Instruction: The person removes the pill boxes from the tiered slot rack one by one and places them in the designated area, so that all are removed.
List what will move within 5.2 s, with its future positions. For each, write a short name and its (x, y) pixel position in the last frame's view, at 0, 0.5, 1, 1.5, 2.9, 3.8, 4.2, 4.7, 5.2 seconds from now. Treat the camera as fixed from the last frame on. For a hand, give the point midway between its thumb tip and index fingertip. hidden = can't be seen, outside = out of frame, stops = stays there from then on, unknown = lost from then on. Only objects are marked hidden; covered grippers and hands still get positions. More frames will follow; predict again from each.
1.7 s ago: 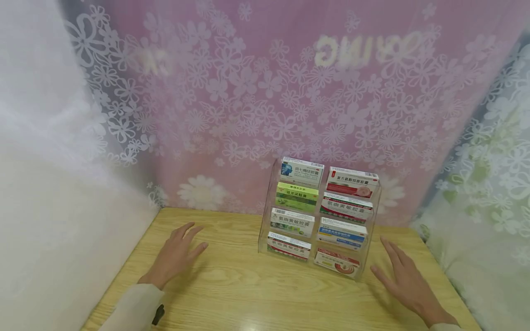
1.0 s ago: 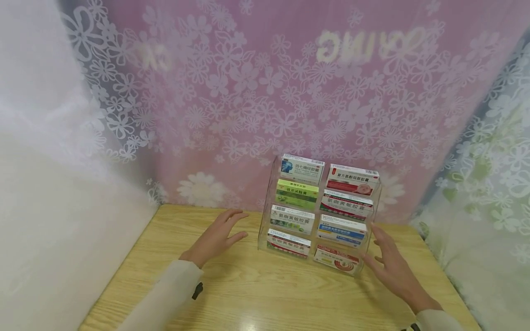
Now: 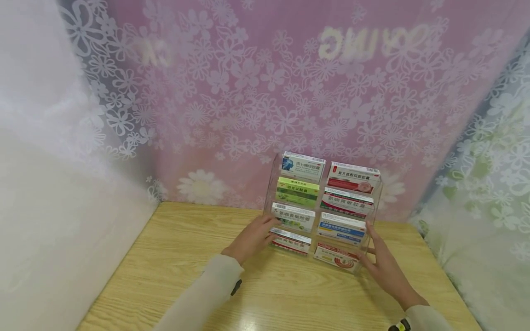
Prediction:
white pill box with red and green stripes: (290, 242) (291, 244) (285, 229) (248, 212) (188, 232) (190, 230) (188, 227) stops
left hand: (286, 231) (285, 234) (277, 221) (242, 204) (185, 221) (188, 236) (185, 233) (213, 219) (281, 228)

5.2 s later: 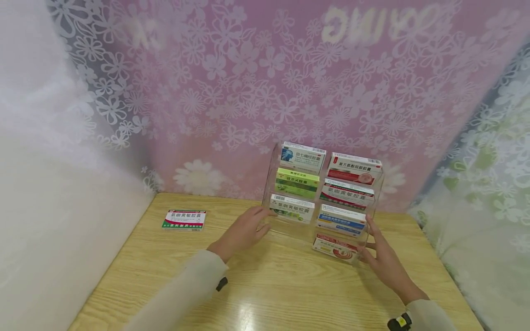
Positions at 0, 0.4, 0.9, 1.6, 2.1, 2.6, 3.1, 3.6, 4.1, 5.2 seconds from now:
white pill box with red swirl: (335, 246) (335, 246) (335, 246) (325, 240) (293, 221) (252, 208) (226, 214) (219, 224) stops
left hand: (280, 220) (314, 230) (326, 239) (317, 232) (284, 211) (244, 199) (220, 205) (214, 212) (221, 227) (258, 202)

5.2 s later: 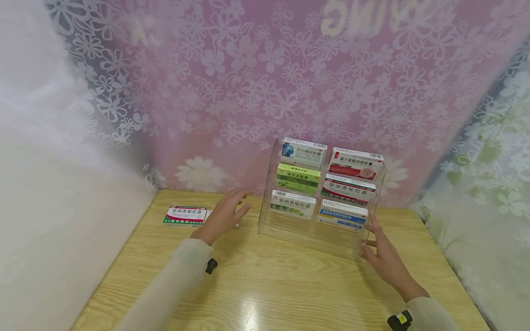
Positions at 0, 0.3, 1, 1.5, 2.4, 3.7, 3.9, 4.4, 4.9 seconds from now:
white pill box with green pictures: (293, 204) (293, 204) (293, 204) (299, 207) (251, 196) (177, 234) stops
left hand: (259, 198) (270, 194) (282, 197) (290, 197) (240, 185) (167, 220) (169, 224) (172, 231) (171, 232)

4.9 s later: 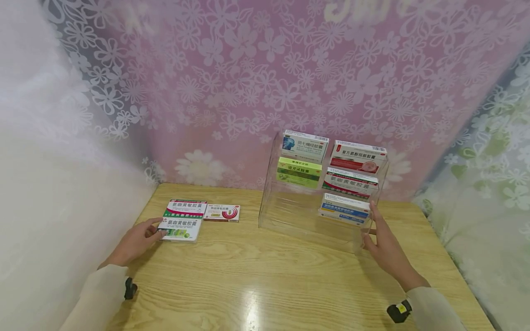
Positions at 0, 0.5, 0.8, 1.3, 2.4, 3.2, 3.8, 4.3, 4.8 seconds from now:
white, blue and yellow pill box: (344, 209) (344, 209) (344, 209) (344, 209) (345, 210) (340, 202) (280, 188) (235, 218) (219, 235)
left hand: (172, 226) (171, 219) (190, 205) (252, 191) (334, 199) (328, 192) (268, 181) (225, 207) (212, 220)

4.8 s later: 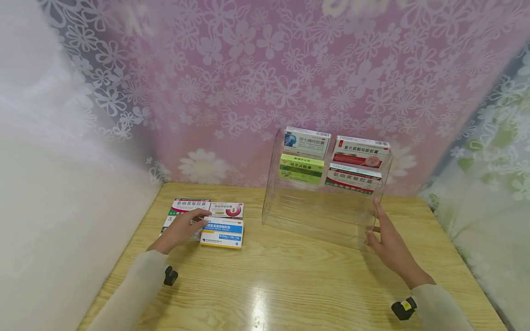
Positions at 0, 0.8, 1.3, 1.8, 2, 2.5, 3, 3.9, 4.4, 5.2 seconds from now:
lime green pill box: (301, 168) (301, 168) (301, 168) (301, 168) (301, 168) (301, 168) (301, 168) (300, 174) (298, 166) (217, 182)
left hand: (216, 218) (219, 234) (219, 231) (244, 201) (256, 191) (275, 173) (285, 164) (294, 165) (289, 157) (208, 174)

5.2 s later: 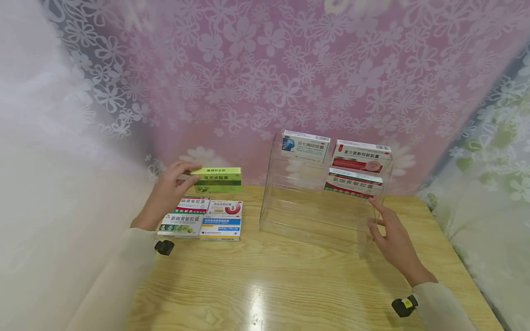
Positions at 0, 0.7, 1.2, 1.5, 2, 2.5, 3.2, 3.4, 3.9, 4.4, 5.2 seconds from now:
lime green pill box: (216, 179) (175, 227) (172, 249) stops
left hand: (207, 172) (169, 214) (168, 235) (167, 232) (171, 233) (173, 233) (202, 205) (228, 191) (291, 172) (331, 171) (341, 171)

